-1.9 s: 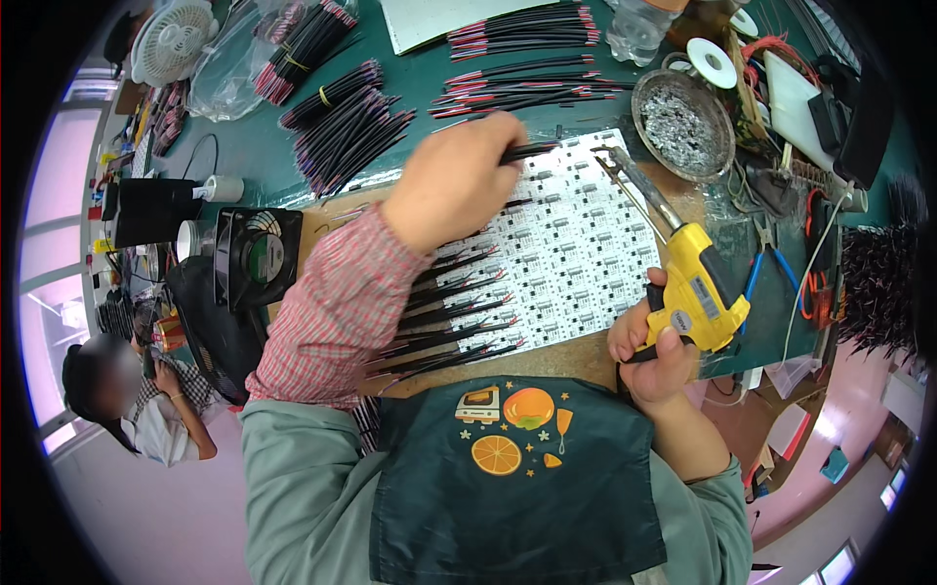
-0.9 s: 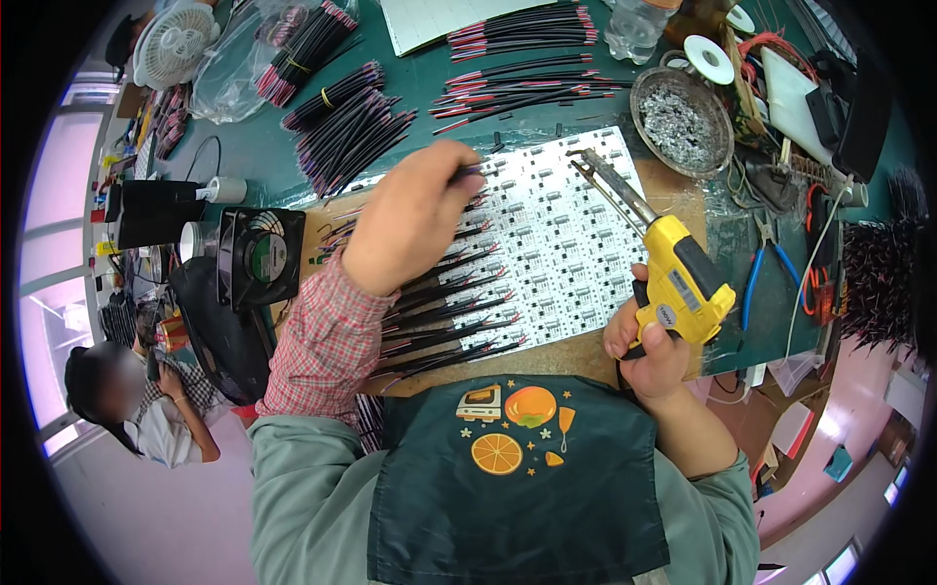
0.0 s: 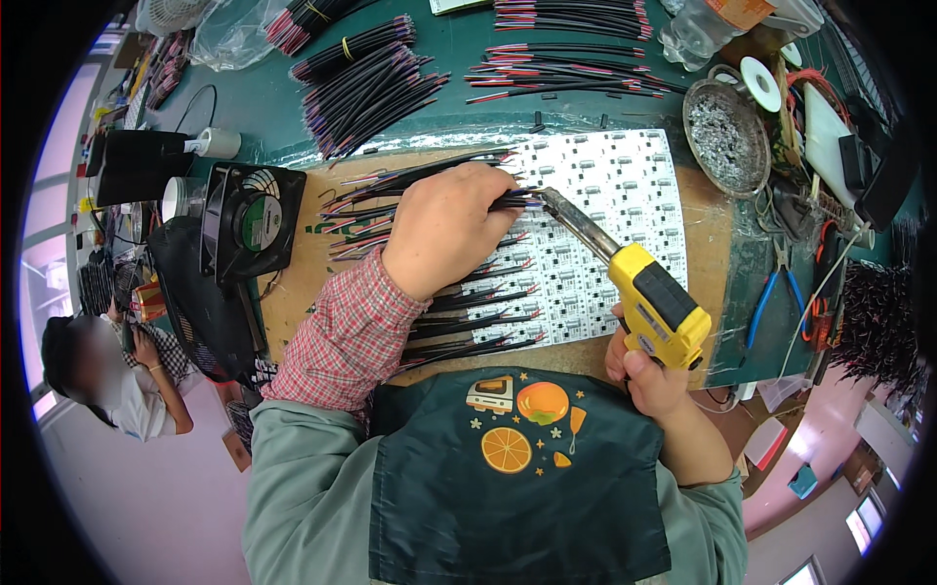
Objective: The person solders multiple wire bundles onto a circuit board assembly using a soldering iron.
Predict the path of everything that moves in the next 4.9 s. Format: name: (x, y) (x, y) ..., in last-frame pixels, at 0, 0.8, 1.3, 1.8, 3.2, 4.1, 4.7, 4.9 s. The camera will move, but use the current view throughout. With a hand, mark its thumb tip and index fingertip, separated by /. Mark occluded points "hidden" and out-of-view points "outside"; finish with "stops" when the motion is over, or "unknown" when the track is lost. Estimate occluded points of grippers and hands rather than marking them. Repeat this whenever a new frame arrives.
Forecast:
yellow soldering gun: (644, 288) (656, 295) (650, 290) (658, 291) (644, 313) (648, 321) (669, 336) (665, 342)
small bunch of black wires: (501, 202) (504, 198) (502, 199) (502, 199) (511, 228) (515, 228) (495, 206) (504, 229)
left hand: (511, 210)/(508, 191) (513, 208)/(507, 190) (514, 214)/(509, 191) (516, 211)/(507, 193) (513, 236)/(505, 224) (514, 235)/(511, 223) (503, 221)/(507, 194) (504, 238)/(522, 207)
right hand: (622, 359)/(617, 306) (637, 368)/(627, 303) (631, 361)/(623, 318) (639, 362)/(627, 297) (619, 384)/(619, 337) (623, 392)/(623, 337) (647, 419)/(635, 324) (640, 417)/(627, 377)

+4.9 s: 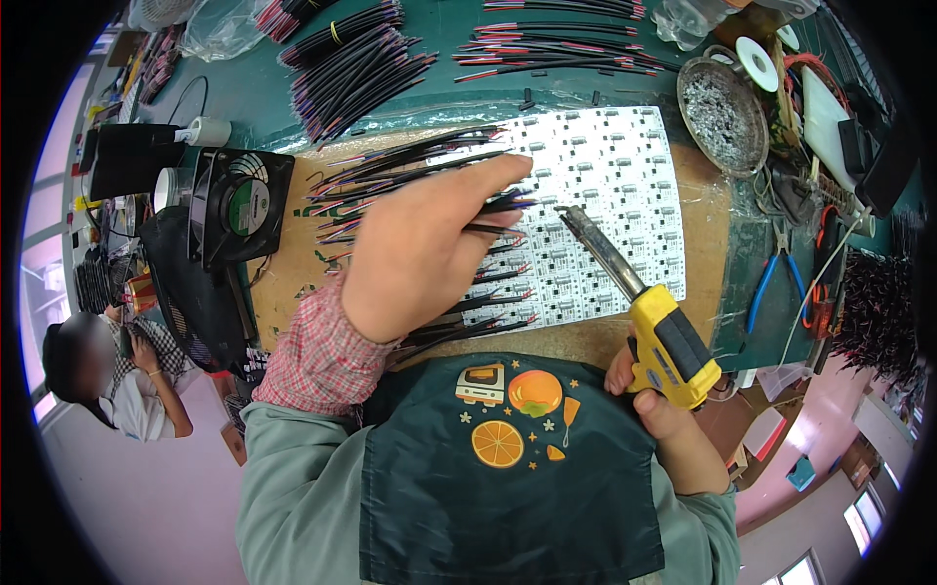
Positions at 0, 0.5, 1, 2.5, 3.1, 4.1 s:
yellow soldering gun: (662, 325) (648, 326) (649, 319) (642, 326) (663, 329) (645, 345)
small bunch of black wires: (490, 206) (506, 238) (507, 229) (504, 232) (504, 229) (505, 259)
left hand: (491, 215)/(507, 183) (507, 246)/(510, 226) (513, 239)/(506, 223) (515, 239)/(510, 227) (519, 241)/(510, 225) (512, 266)/(504, 253)
right hand: (637, 403)/(623, 361) (617, 393)/(621, 380) (623, 390)/(617, 345) (615, 396)/(615, 350) (638, 402)/(630, 327) (617, 408)/(619, 380)

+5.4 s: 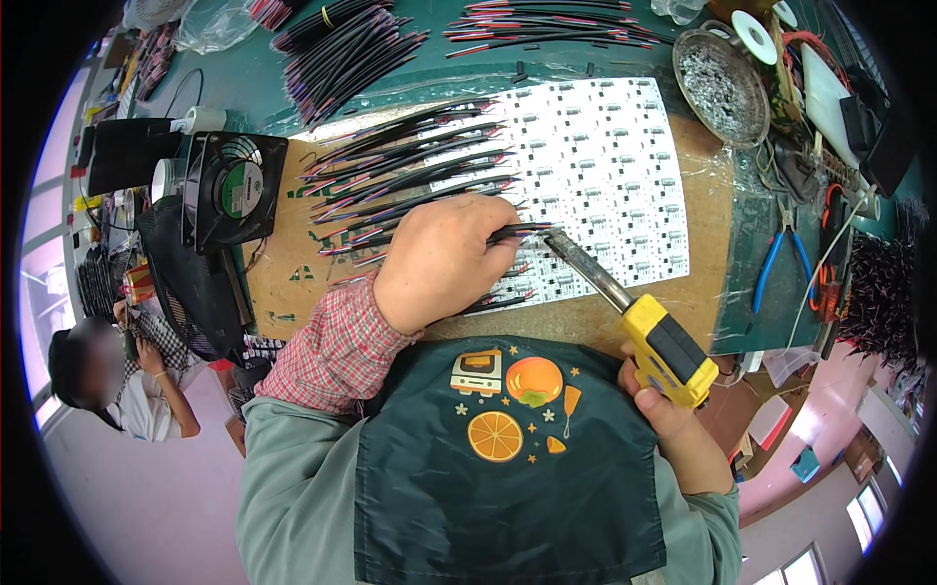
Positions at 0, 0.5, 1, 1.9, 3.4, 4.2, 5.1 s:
yellow soldering gun: (654, 332) (652, 325) (721, 302) (666, 346) (658, 355) (658, 347) (660, 343)
small bunch of black wires: (502, 233) (500, 232) (506, 234) (514, 260) (514, 258) (511, 270) (513, 271)
left hand: (512, 240)/(506, 228) (513, 239)/(506, 230) (514, 244)/(506, 228) (515, 275)/(515, 254) (496, 264)/(505, 256) (506, 276)/(516, 264) (507, 278)/(516, 265)
right hand: (624, 396)/(626, 375) (627, 391)/(625, 366) (697, 370)/(683, 294) (636, 406)/(638, 384) (633, 415)/(635, 396) (636, 408)/(635, 392) (640, 402)/(635, 384)

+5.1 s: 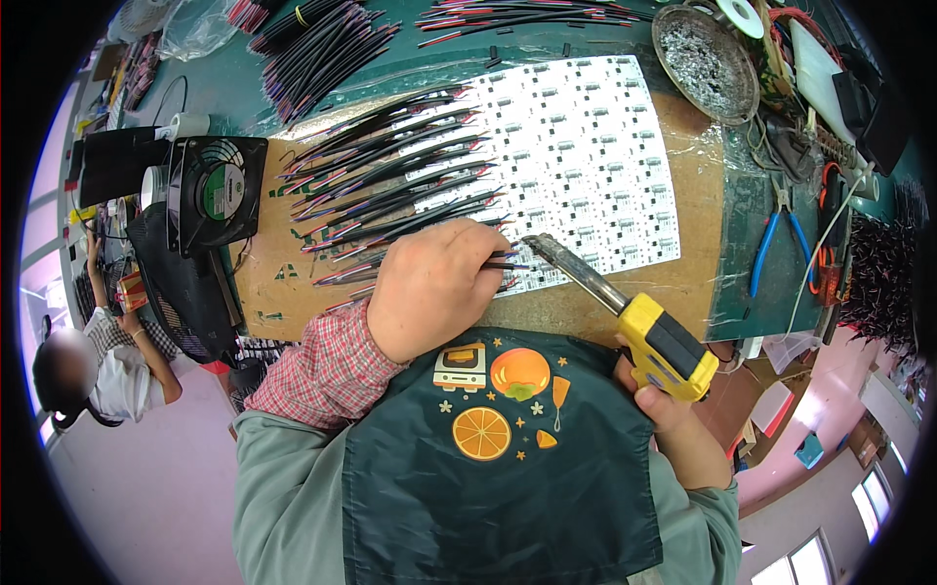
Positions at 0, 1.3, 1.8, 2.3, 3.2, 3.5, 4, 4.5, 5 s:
yellow soldering gun: (651, 331) (655, 338) (660, 341) (651, 347) (647, 350) (647, 354) (642, 354) (674, 346) (735, 263)
small bunch of black wires: (493, 259) (487, 247) (470, 250) (493, 277) (494, 276) (494, 275) (494, 280) (488, 282) hidden
left hand: (488, 266)/(496, 252) (499, 257)/(494, 245) (467, 258)/(472, 236) (495, 281)/(495, 276) (498, 279)/(498, 275) (498, 279)/(496, 273) (498, 283)/(499, 275) (503, 285)/(498, 275) (422, 140)/(419, 106)
right hand: (631, 392)/(627, 373) (632, 401)/(628, 378) (637, 405)/(631, 376) (630, 407)/(628, 376) (624, 408)/(624, 374) (625, 411)/(625, 378) (622, 411)/(621, 372) (646, 407)/(637, 370) (707, 335)/(688, 252)

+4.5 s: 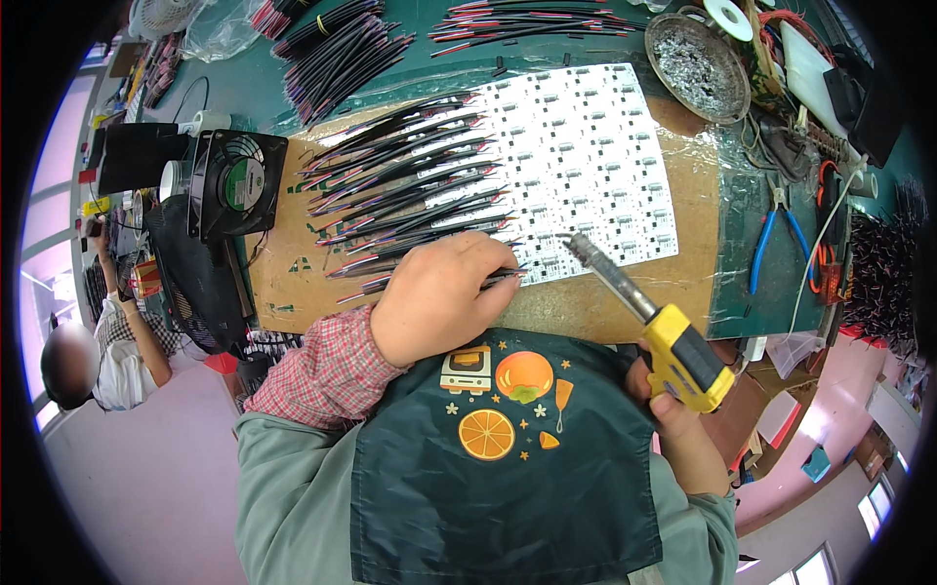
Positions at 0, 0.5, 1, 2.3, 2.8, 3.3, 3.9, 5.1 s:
yellow soldering gun: (676, 342) (733, 257) (720, 243) (720, 240) (717, 237) (717, 235) (717, 235) (693, 202)
thick bunch of red-tipped black wires: (527, 23) (527, 23) (519, 19) outside outside outside outside (478, 79)
left hand: (509, 281)/(504, 271) (434, 140)/(433, 109) (478, 37)/(483, 15) (503, 2)/outside outside outside (427, 34)/(417, 25) (492, 99)/(476, 88)
right hand: (650, 402)/(640, 368) (708, 325)/(687, 250) (700, 302)/(681, 241) (696, 305)/(680, 241) (692, 301)/(679, 240) (692, 296)/(678, 238) (691, 298)/(679, 237) (672, 280)/(666, 217)

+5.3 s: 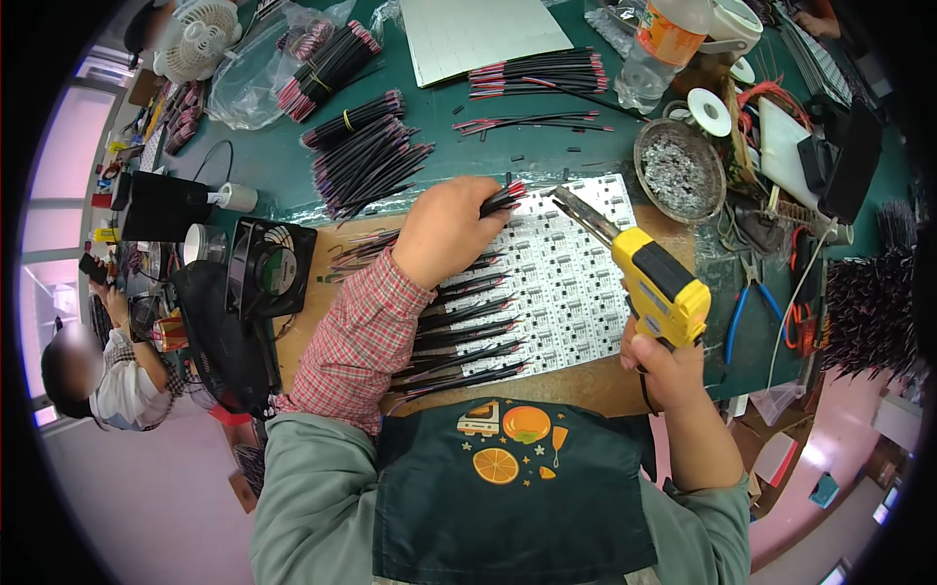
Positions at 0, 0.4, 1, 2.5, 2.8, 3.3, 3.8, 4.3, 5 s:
right hand: (631, 342)/(631, 292) (620, 325)/(617, 279) (619, 329)/(614, 283) (624, 328)/(620, 285) (622, 322)/(614, 289) (622, 324)/(613, 291) (621, 326)/(614, 285) (619, 324)/(612, 286) (619, 329)/(614, 301)

